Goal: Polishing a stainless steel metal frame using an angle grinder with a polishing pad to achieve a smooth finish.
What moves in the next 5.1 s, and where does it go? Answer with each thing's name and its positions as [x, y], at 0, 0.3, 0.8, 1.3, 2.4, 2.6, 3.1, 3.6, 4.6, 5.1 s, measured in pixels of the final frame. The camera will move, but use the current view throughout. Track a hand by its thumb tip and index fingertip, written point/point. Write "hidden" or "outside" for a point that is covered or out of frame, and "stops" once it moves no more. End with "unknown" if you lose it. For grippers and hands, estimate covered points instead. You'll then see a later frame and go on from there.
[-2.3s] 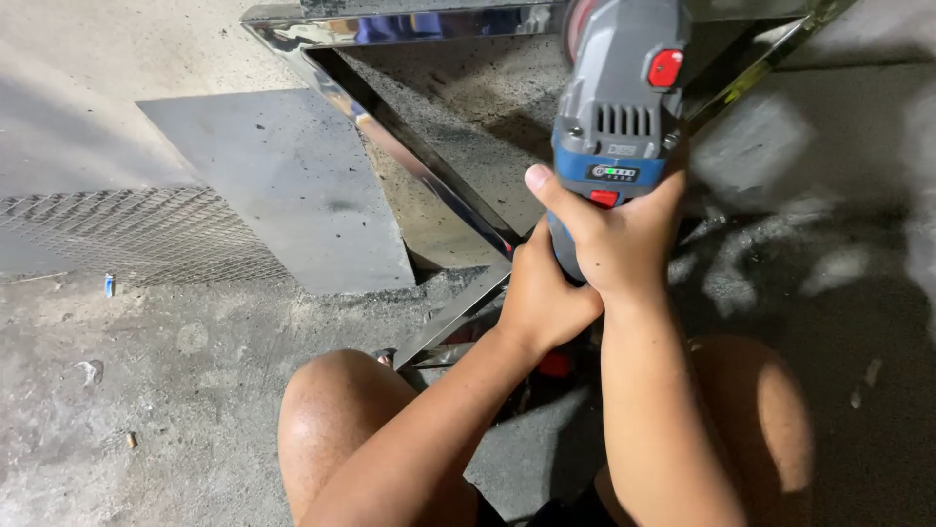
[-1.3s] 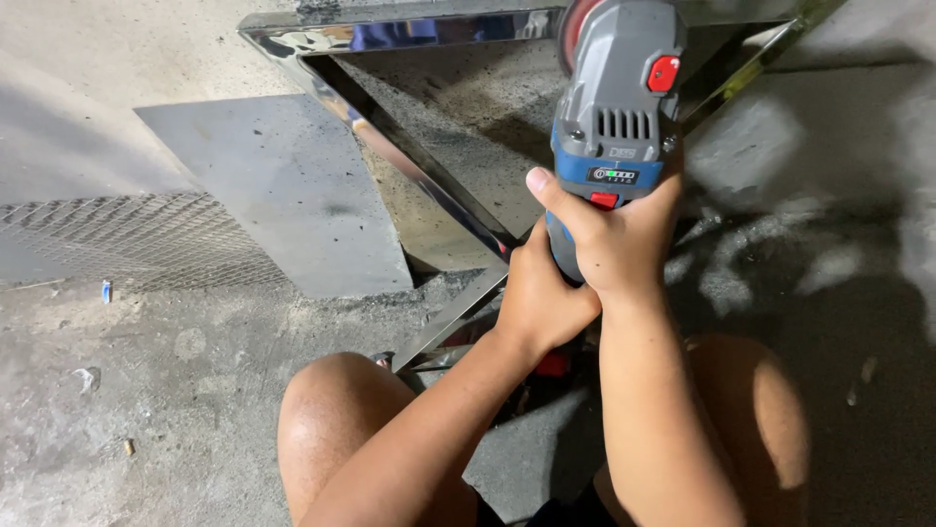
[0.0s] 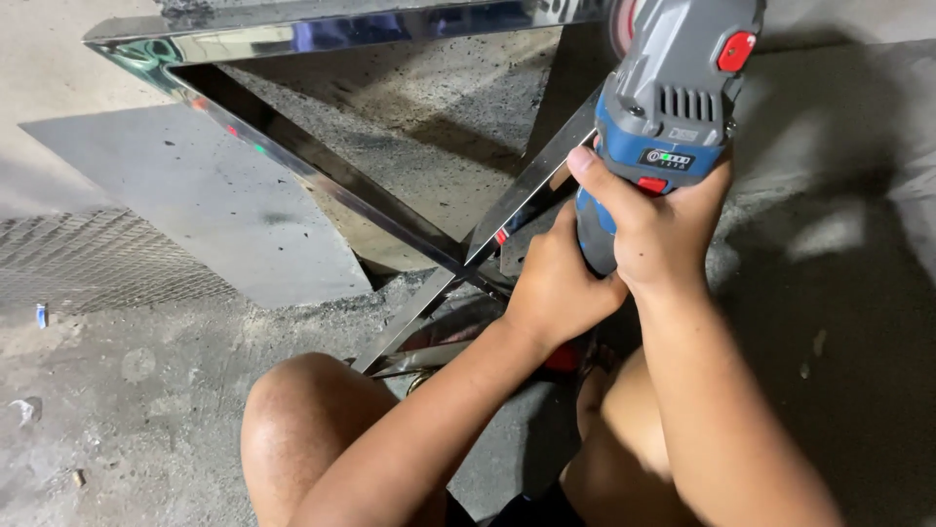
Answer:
gray and blue cordless angle grinder: [664, 142] [637, 147] [670, 137] [684, 147] [646, 154] [651, 153] [665, 141] [649, 144] [683, 152] [680, 153]
left hand: [624, 269]/[591, 215] [638, 263]/[614, 217] [643, 263]/[611, 213] [642, 272]/[608, 217] [628, 274]/[600, 219] [630, 274]/[599, 215] [633, 267]/[601, 211] [637, 262]/[615, 207] [643, 271]/[616, 217] [659, 265]/[626, 218]
right hand: [589, 160]/[635, 118] [576, 173]/[641, 93] [604, 153]/[645, 112] [613, 159]/[664, 112] [581, 169]/[645, 110] [586, 167]/[641, 121] [596, 156]/[642, 114] [584, 163]/[647, 99] [621, 160]/[674, 123] [597, 158]/[680, 112]

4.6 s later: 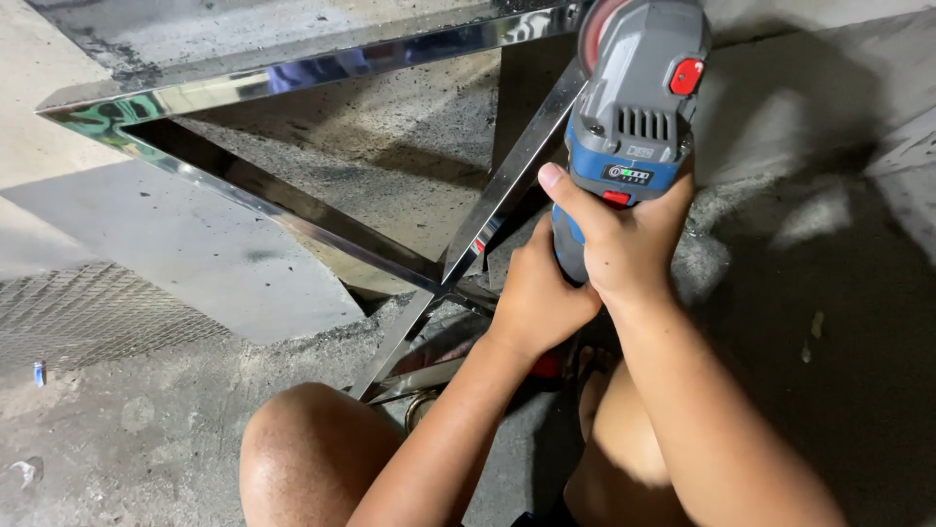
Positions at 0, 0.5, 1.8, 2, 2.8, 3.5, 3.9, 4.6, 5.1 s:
gray and blue cordless angle grinder: [624, 161] [621, 162] [643, 141] [643, 142] [643, 142] [641, 142] [643, 144] [605, 157] [625, 154]
left hand: [603, 279]/[575, 227] [615, 272]/[585, 227] [618, 265]/[578, 213] [623, 269]/[585, 218] [628, 267]/[588, 215] [624, 272]/[586, 208] [622, 274]/[588, 210] [607, 273]/[577, 217] [607, 277]/[573, 220]
right hand: [560, 175]/[605, 136] [537, 175]/[611, 124] [556, 146]/[609, 124] [553, 145]/[604, 128] [550, 152]/[600, 125] [571, 164]/[603, 124] [575, 165]/[607, 123] [541, 181]/[582, 131] [559, 169]/[615, 125]

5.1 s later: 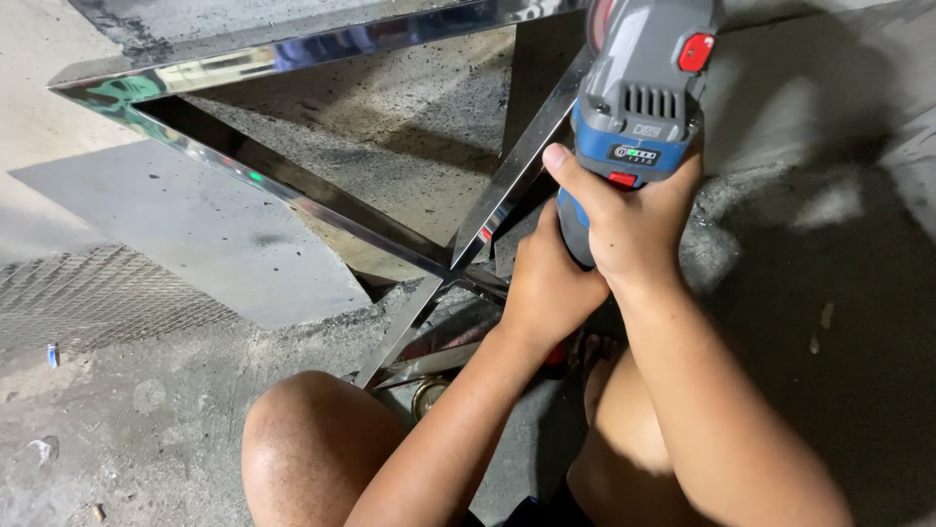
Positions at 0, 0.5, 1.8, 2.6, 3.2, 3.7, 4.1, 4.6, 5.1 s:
gray and blue cordless angle grinder: [632, 141] [652, 131] [543, 157] [538, 167] [511, 189] [483, 182] [491, 181] [461, 189] [462, 187]
left hand: [611, 267]/[578, 209] [619, 262]/[582, 198] [577, 261]/[535, 206] [546, 284]/[508, 226] [525, 294]/[495, 229] [516, 289]/[487, 230] [509, 296]/[479, 240] [504, 289]/[478, 240] [508, 287]/[478, 236]
right hand: [564, 155]/[623, 110] [579, 152]/[614, 113] [483, 185]/[528, 110] [468, 192]/[526, 126] [435, 212]/[471, 145] [407, 207]/[451, 135] [413, 202]/[453, 142] [387, 219]/[428, 132] [388, 218]/[426, 127]

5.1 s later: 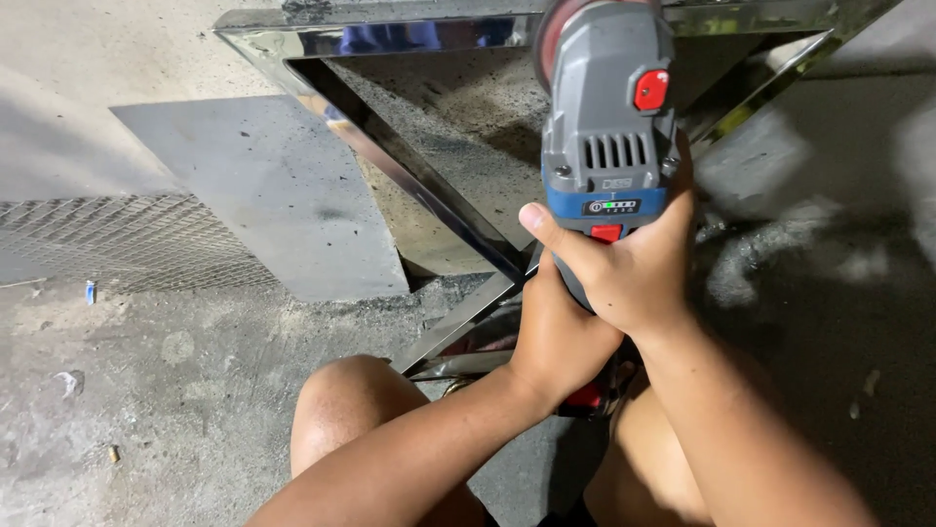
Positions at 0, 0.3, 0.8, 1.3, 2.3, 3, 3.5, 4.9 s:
gray and blue cordless angle grinder: [608, 192] [606, 198] [595, 194] [616, 198] [627, 195] [617, 181] [616, 175] [646, 172]
right hand: [538, 213]/[605, 129] [536, 219]/[600, 139] [528, 218]/[582, 139] [544, 218]/[611, 145] [556, 215]/[612, 154] [546, 200]/[614, 135] [542, 196]/[604, 136] [571, 185]/[622, 137]

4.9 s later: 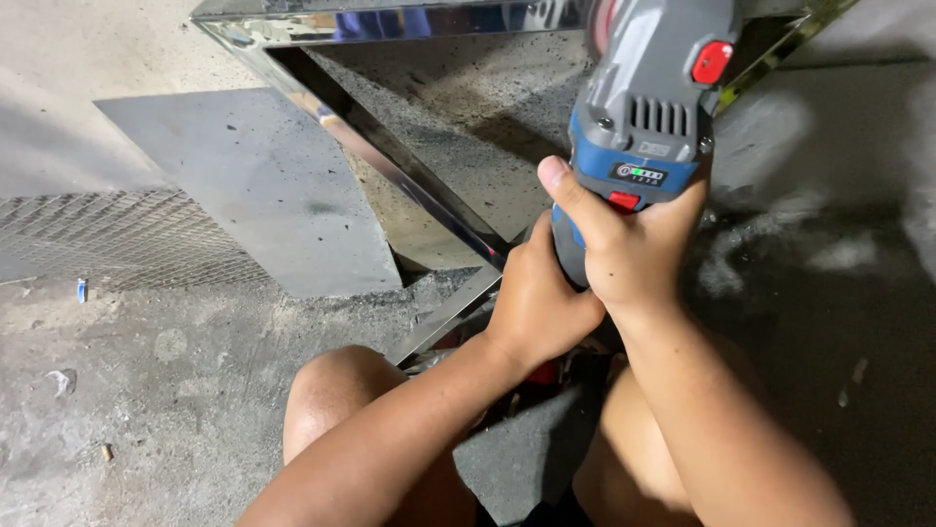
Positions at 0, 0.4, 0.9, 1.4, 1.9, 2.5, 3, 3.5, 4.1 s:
gray and blue cordless angle grinder: [635, 160] [606, 160] [622, 150] [568, 163] [571, 161] [570, 169] [587, 173] [540, 172] [559, 174]
left hand: [605, 284]/[577, 219] [601, 280]/[575, 224] [601, 282]/[570, 222] [589, 277]/[555, 226] [586, 277]/[555, 228] [591, 276]/[558, 225] [587, 291]/[551, 241] [583, 274]/[543, 223] [586, 280]/[549, 227]
right hand: [559, 173]/[610, 124] [533, 180]/[592, 113] [548, 167]/[598, 113] [496, 191]/[551, 110] [497, 188]/[555, 112] [501, 197]/[550, 127] [518, 195]/[578, 129] [477, 202]/[521, 118] [496, 196]/[543, 139]

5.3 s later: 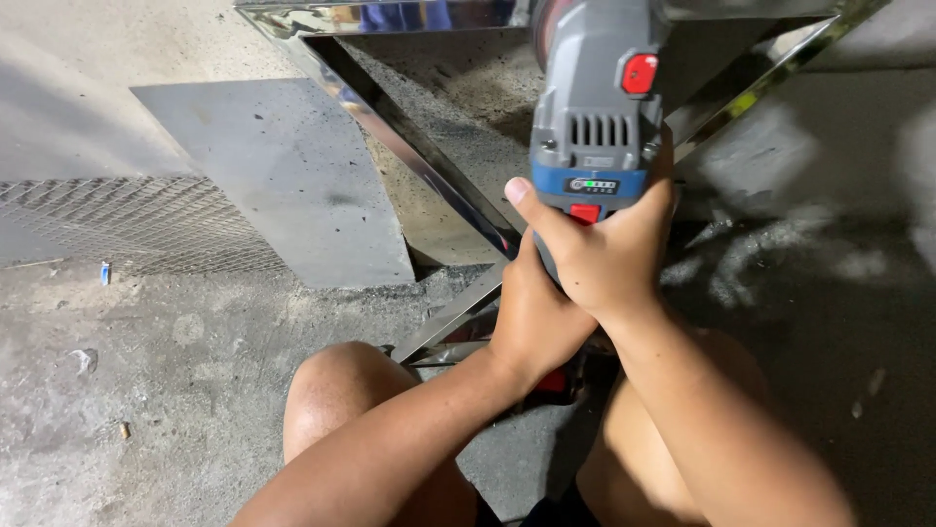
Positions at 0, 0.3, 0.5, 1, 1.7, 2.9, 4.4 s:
gray and blue cordless angle grinder: [589, 170] [627, 172] [614, 167] [598, 164] [599, 159] [569, 161] [575, 155]
right hand: [522, 186]/[593, 125] [558, 185]/[635, 129] [549, 183]/[615, 128] [533, 182]/[601, 119] [532, 182]/[574, 134] [508, 184]/[578, 114] [514, 177]/[577, 116]

